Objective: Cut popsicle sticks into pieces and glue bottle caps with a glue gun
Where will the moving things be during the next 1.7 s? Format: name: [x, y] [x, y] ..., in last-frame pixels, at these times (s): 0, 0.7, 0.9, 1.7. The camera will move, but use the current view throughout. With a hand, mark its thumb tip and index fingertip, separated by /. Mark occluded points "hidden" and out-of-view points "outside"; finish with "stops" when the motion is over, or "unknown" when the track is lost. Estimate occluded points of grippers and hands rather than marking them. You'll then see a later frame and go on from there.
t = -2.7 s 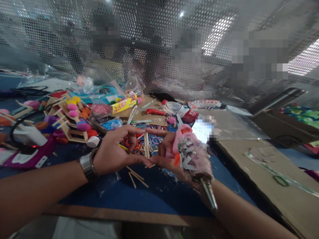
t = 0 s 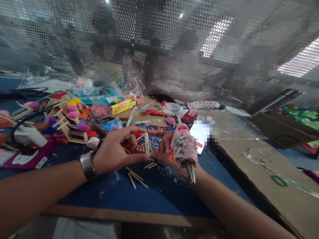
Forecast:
pink glue gun: [184, 146] [182, 139] [170, 133] [170, 136]
left hand: [150, 158]/[148, 133] [148, 158]/[143, 132] stops
right hand: [147, 155]/[166, 150] [153, 147]/[167, 144] [154, 147]/[162, 137] [155, 148]/[164, 140]

